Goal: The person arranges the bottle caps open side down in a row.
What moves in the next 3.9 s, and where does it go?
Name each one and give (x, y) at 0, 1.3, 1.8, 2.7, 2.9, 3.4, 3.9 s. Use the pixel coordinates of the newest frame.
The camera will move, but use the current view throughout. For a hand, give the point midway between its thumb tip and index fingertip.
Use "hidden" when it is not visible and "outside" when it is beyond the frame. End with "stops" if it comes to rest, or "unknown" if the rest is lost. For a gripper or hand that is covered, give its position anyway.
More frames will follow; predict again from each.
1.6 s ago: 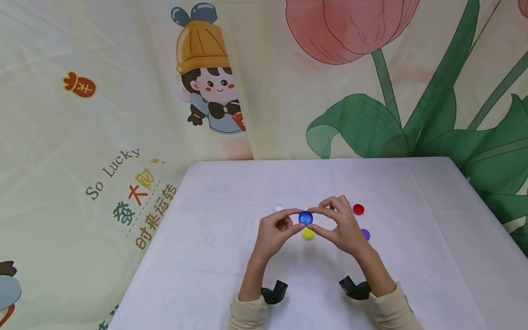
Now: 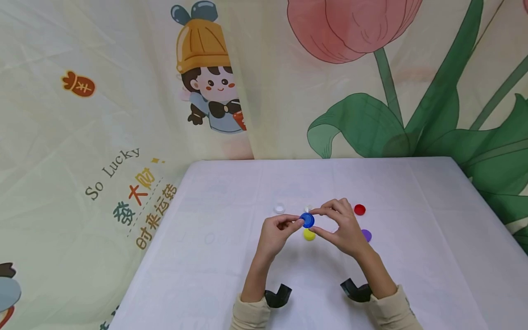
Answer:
blue bottle cap: (307, 220) (310, 221) (310, 218) (315, 223) (315, 221) (311, 221) (289, 212)
left hand: (288, 219) (291, 221) (291, 218) (297, 222) (296, 221) (292, 221) (273, 213)
right hand: (296, 220) (299, 222) (301, 220) (303, 221) (302, 221) (299, 220) (278, 212)

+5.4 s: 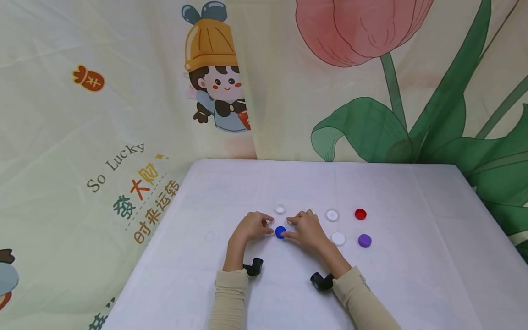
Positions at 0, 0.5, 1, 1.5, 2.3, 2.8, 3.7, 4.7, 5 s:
plain white bottle cap: (280, 210) (280, 210) (283, 209) (292, 197) (312, 207) (314, 208) (318, 206) stops
left hand: (260, 223) (264, 204) (267, 209) (275, 199) (293, 209) (295, 207) (300, 207) stops
right hand: (270, 225) (271, 206) (271, 209) (281, 198) (302, 209) (305, 210) stops

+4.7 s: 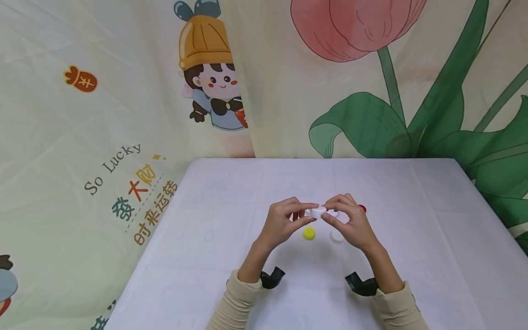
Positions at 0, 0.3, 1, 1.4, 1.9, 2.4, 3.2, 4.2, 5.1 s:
plain white bottle cap: (318, 212) (318, 209) (304, 197) (288, 193) (283, 205) (283, 208) hidden hidden hidden
white bottle cap with logo: (309, 211) (309, 211) (309, 211) hidden hidden hidden (310, 209) (320, 195) (324, 204)
left hand: (300, 211) (299, 210) (285, 198) (272, 195) (267, 206) (267, 205) (293, 207) (303, 196) (303, 201)
right hand: (307, 212) (306, 211) (292, 198) (277, 194) (272, 206) (276, 204) (299, 209) (309, 196) (313, 205)

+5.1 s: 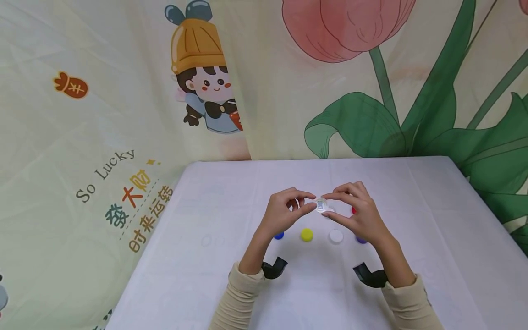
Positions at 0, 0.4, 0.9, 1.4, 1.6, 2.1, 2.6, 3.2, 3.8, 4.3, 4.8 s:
white bottle cap with logo: (321, 205) (321, 206) (321, 205) (322, 201) (323, 204) (324, 205) (323, 202) (316, 195) (308, 205) (308, 209) (308, 210)
left hand: (300, 203) (301, 205) (302, 204) (302, 202) (303, 204) (304, 205) (303, 203) (299, 197) (291, 205) (291, 209) (295, 206)
right hand: (310, 207) (309, 207) (309, 206) (311, 206) (312, 206) (312, 205) (310, 204) (304, 197) (295, 205) (295, 210) (304, 206)

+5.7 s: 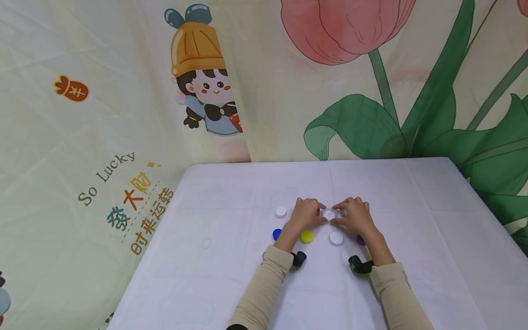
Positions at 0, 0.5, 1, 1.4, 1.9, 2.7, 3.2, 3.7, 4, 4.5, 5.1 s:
wide white bottle cap: (329, 214) (329, 203) (329, 202) (328, 204) (329, 206) (330, 209) (331, 208) (333, 205) (336, 195) (334, 208) (333, 215)
left hand: (312, 212) (312, 204) (309, 201) (307, 201) (309, 204) (311, 208) (312, 208) (313, 204) (317, 196) (317, 207) (315, 214)
right hand: (317, 213) (318, 204) (319, 203) (318, 204) (318, 205) (319, 208) (319, 208) (320, 203) (323, 196) (322, 207) (321, 214)

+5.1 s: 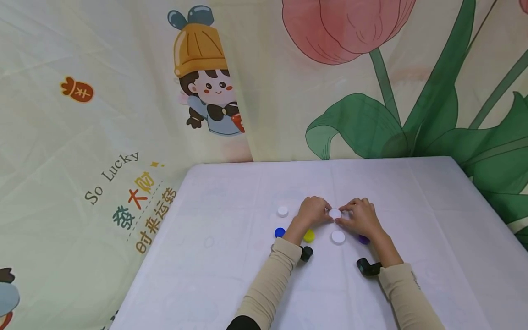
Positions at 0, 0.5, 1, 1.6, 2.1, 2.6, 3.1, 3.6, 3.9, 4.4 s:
red bottle cap: (358, 211) (358, 211) (360, 210) (360, 202) (355, 198) (350, 202) (348, 203) stops
left hand: (317, 213) (335, 204) (341, 209) (341, 203) (336, 199) (330, 201) (327, 204) stops
right hand: (323, 213) (339, 204) (347, 211) (345, 204) (344, 201) (338, 204) stops

